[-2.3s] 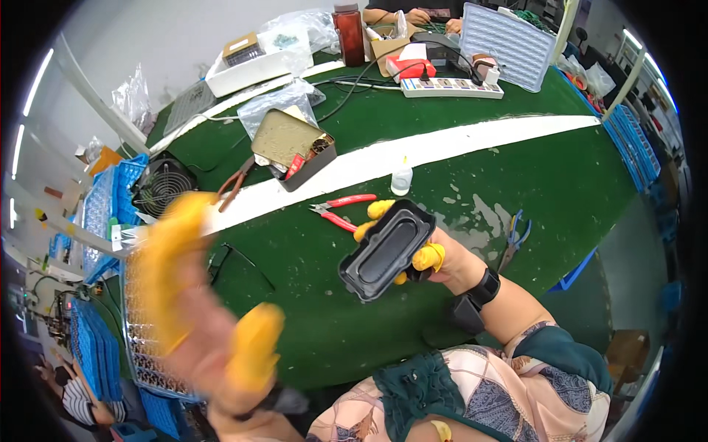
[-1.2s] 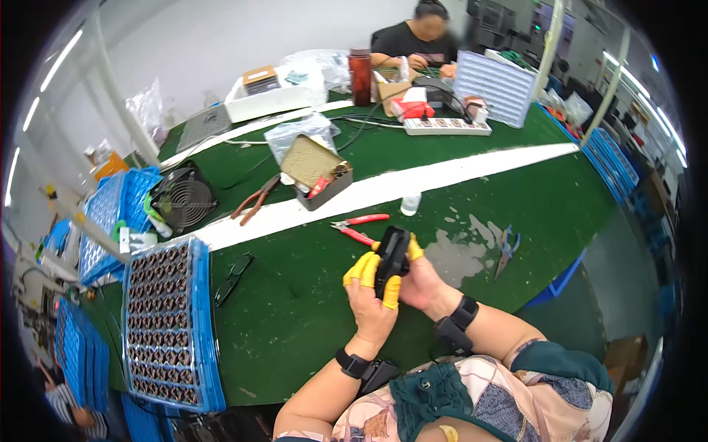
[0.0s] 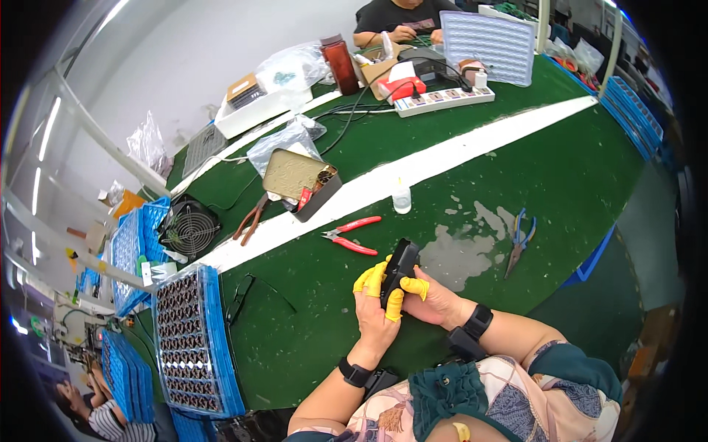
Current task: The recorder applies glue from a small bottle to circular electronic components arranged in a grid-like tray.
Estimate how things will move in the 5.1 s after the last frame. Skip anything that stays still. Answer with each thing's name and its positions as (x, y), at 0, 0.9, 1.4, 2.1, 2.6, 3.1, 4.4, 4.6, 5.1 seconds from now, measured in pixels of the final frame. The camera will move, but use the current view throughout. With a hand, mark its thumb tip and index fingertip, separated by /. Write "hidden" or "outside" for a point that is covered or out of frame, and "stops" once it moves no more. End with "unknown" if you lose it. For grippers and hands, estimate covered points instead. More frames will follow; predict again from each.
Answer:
black glasses case: (398, 272) (364, 268) (332, 259) (364, 279) (362, 276) (367, 274) (373, 266) (394, 246) (427, 101)
black cleaning cloth: hidden hidden (373, 263) (373, 269) (375, 262) (382, 255) (375, 262) (392, 244) (423, 96)
left hand: (401, 288)/(384, 267) (372, 291)/(359, 270) (340, 278)/(335, 260) (377, 294)/(344, 254) (377, 297)/(346, 251) (377, 300)/(347, 253) (352, 282)/(336, 258) (338, 282)/(324, 262) (263, 197)/(250, 185)
right hand: (403, 277)/(390, 263) (368, 273)/(357, 261) (371, 249)/(355, 253) (377, 280)/(353, 258) (377, 277)/(352, 252) (388, 266)/(368, 240) (393, 261)/(383, 254) (412, 232)/(403, 229) (451, 85)/(440, 90)

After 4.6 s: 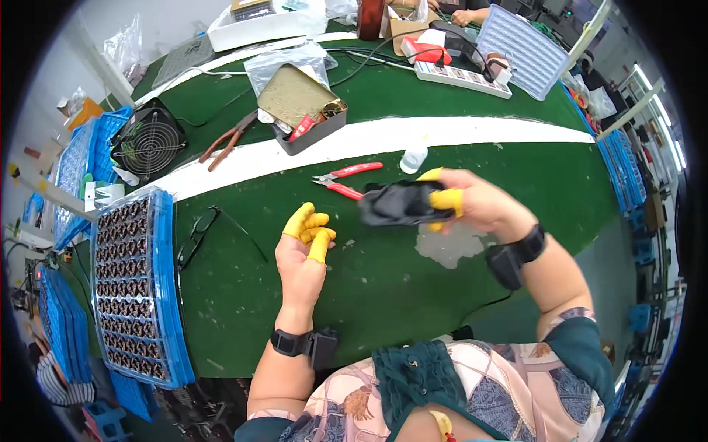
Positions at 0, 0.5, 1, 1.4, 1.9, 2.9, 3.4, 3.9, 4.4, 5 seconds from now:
black glasses case: (405, 204) (479, 72) (408, 70) (369, 77) (360, 80) (333, 84) (323, 88) hidden hidden hidden
clear plastic bag with yellow notebook: (285, 64) (285, 64) (285, 64) (285, 64) (295, 61) (273, 55) (244, 45) (252, 54) (270, 73) (279, 90)
black cleaning cloth: (403, 201) (477, 67) (407, 67) (359, 74) (349, 78) hidden hidden hidden hidden hidden
left hand: (327, 232)/(314, 205) (255, 113)/(242, 97) (258, 81)/(254, 78) (253, 83)/(246, 80) (277, 85)/(278, 84) (245, 69)/(251, 62) (214, 57)/(224, 50) (233, 62)/(233, 59) (267, 88)/(269, 85) (250, 120)/(254, 116)
right hand: (432, 194)/(417, 188) (509, 70)/(494, 70) (432, 64)/(422, 63) (392, 71)/(384, 72) (377, 70)/(372, 77) (346, 78)/(334, 77) (345, 80)/(335, 77) (391, 98)/(384, 93) (390, 113)/(384, 109) (449, 121)/(442, 120)

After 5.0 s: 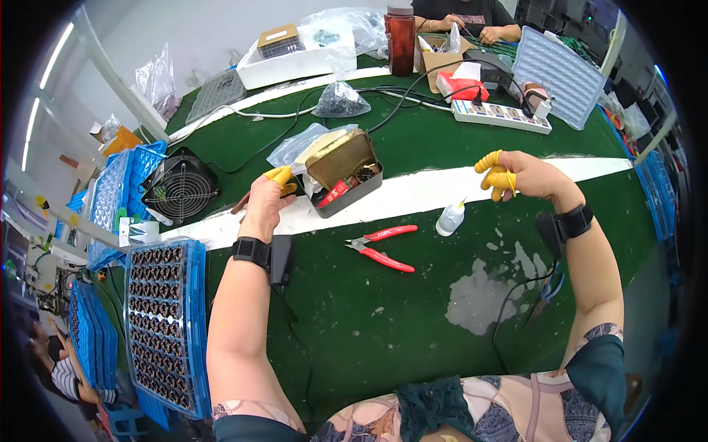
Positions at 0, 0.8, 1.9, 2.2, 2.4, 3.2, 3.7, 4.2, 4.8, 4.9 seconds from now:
gold tin lid: (341, 158) (345, 158) (338, 155) (338, 158) (338, 158) (342, 154) (347, 160) (317, 156) stops
clear plastic bag with yellow notebook: (308, 147) (292, 133) (289, 138) (292, 139) (306, 142) stops
left hand: (282, 172)/(286, 166) (290, 153)/(272, 133) (296, 176)/(297, 160) (286, 175)/(287, 164) (276, 177)/(272, 167) (315, 153)/(313, 141) (325, 168)/(324, 154) (292, 155)/(286, 146) (285, 154)/(280, 146) (285, 154)/(280, 147)
right hand: (488, 179)/(481, 175) (384, 150)/(374, 133) (352, 136)/(359, 133) (361, 146)/(365, 138) (360, 142)/(358, 127) (428, 140)/(426, 130) (422, 153)/(420, 142) (409, 160)/(408, 152) (379, 173)/(376, 162) (377, 177)/(374, 167)

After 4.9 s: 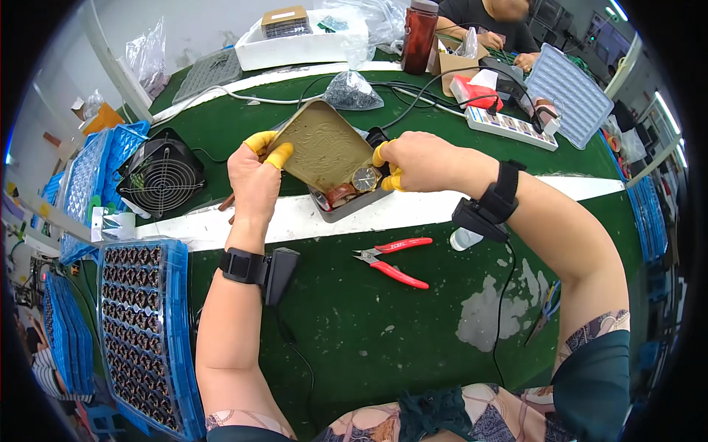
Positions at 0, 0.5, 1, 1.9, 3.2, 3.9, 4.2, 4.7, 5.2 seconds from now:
black glasses case: (376, 140) (376, 140) (376, 140) (376, 140) (376, 140) (350, 171) (358, 167) stops
gold tin lid: (321, 147) (284, 120) (234, 107) (305, 121) (269, 120) (285, 118) (298, 124) (324, 138) (319, 151)
clear plastic bag with yellow notebook: (322, 134) (322, 134) (322, 134) (315, 157) (288, 166) (297, 167) (303, 174) (321, 180) (319, 114)
gold wristwatch with brown strap: (365, 179) (365, 179) (346, 195) (427, 143) (432, 160) (385, 173) (407, 147) (398, 167) (382, 170)
left hand: (288, 146)/(283, 137) (247, 138)/(239, 133) (215, 151)/(225, 140) (265, 139)/(277, 133) (233, 144)/(250, 135) (243, 139)/(262, 130) (253, 140)/(271, 132) (277, 144)/(290, 143) (265, 148)/(278, 141)
right hand: (392, 182)/(388, 170) (375, 182)/(362, 169) (352, 195)/(347, 188) (400, 101)/(394, 108) (383, 162)/(388, 145) (399, 182)/(380, 169) (367, 137)/(365, 116) (388, 138)/(370, 127) (381, 137)/(371, 134)

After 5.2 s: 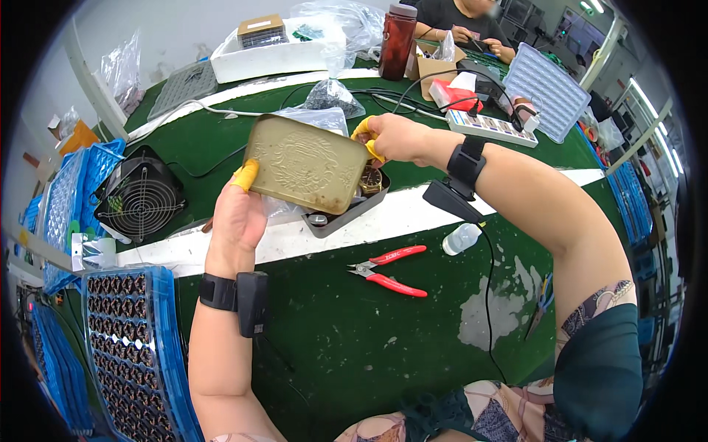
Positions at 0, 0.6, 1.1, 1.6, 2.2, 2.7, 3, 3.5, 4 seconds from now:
gold tin lid: (305, 164) (287, 158) (297, 163) (304, 168) (303, 168) (308, 169) (294, 165) (292, 148) (322, 161)
clear plastic bag with yellow notebook: (310, 124) (339, 168) (327, 117) (293, 141) stops
gold wristwatch with brown strap: (371, 179) (373, 180) (375, 179) (381, 177) (372, 180) (374, 181) (370, 154) stops
left hand: (248, 162)/(262, 154) (236, 171)/(253, 158) (244, 170)/(264, 159) (251, 171)/(269, 160) (252, 170)/(270, 159) (254, 170)/(271, 158) (236, 167)/(251, 155) (232, 142)/(239, 128) (277, 128)/(278, 120)
right hand: (367, 146)/(356, 143) (375, 159)/(372, 148) (391, 163)/(390, 156) (407, 168)/(395, 163) (368, 163)/(362, 161) (377, 161)/(375, 162) (403, 150)/(393, 146) (517, 192)/(504, 173) (542, 222)/(530, 206)

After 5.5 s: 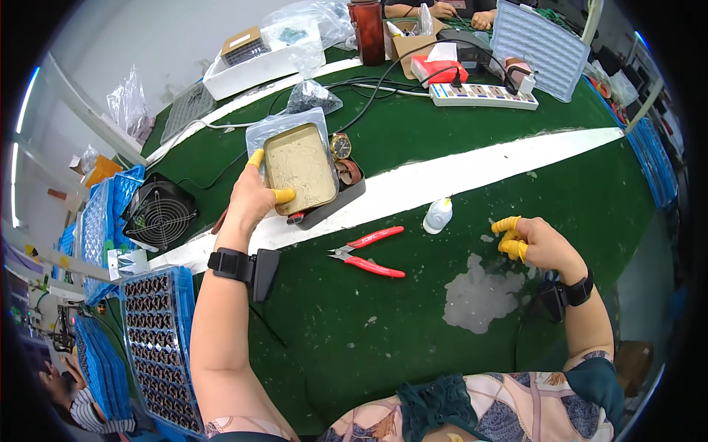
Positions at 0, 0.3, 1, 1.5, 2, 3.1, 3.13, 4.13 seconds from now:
black glasses case: hidden hidden hidden hidden (313, 209) (308, 160) (304, 155) (325, 183)
gold tin lid: (300, 168) (300, 169) (300, 169) (293, 171) (342, 254) (352, 230) (352, 226) hidden
dark metal tin box: (333, 200) (333, 200) (333, 200) (333, 200) (321, 207) (315, 168) (310, 163) (317, 190)
clear plastic bag with yellow notebook: (282, 135) (282, 135) (282, 135) (282, 135) (300, 156) (281, 137) (274, 133) (282, 155)
left hand: (292, 192)/(261, 154) (288, 186)/(258, 157) (255, 208)/(249, 188) (266, 211)/(262, 195) (291, 208)/(286, 201) (276, 196)/(278, 185) (272, 192)/(273, 181) (281, 209)/(276, 192)
right hand: (507, 246)/(499, 233) (506, 246)/(497, 233) (371, 235)/(360, 227) (330, 201)/(323, 197) (409, 296)/(407, 292) (349, 274)/(347, 267) (348, 269)/(346, 262) (354, 283)/(351, 276)

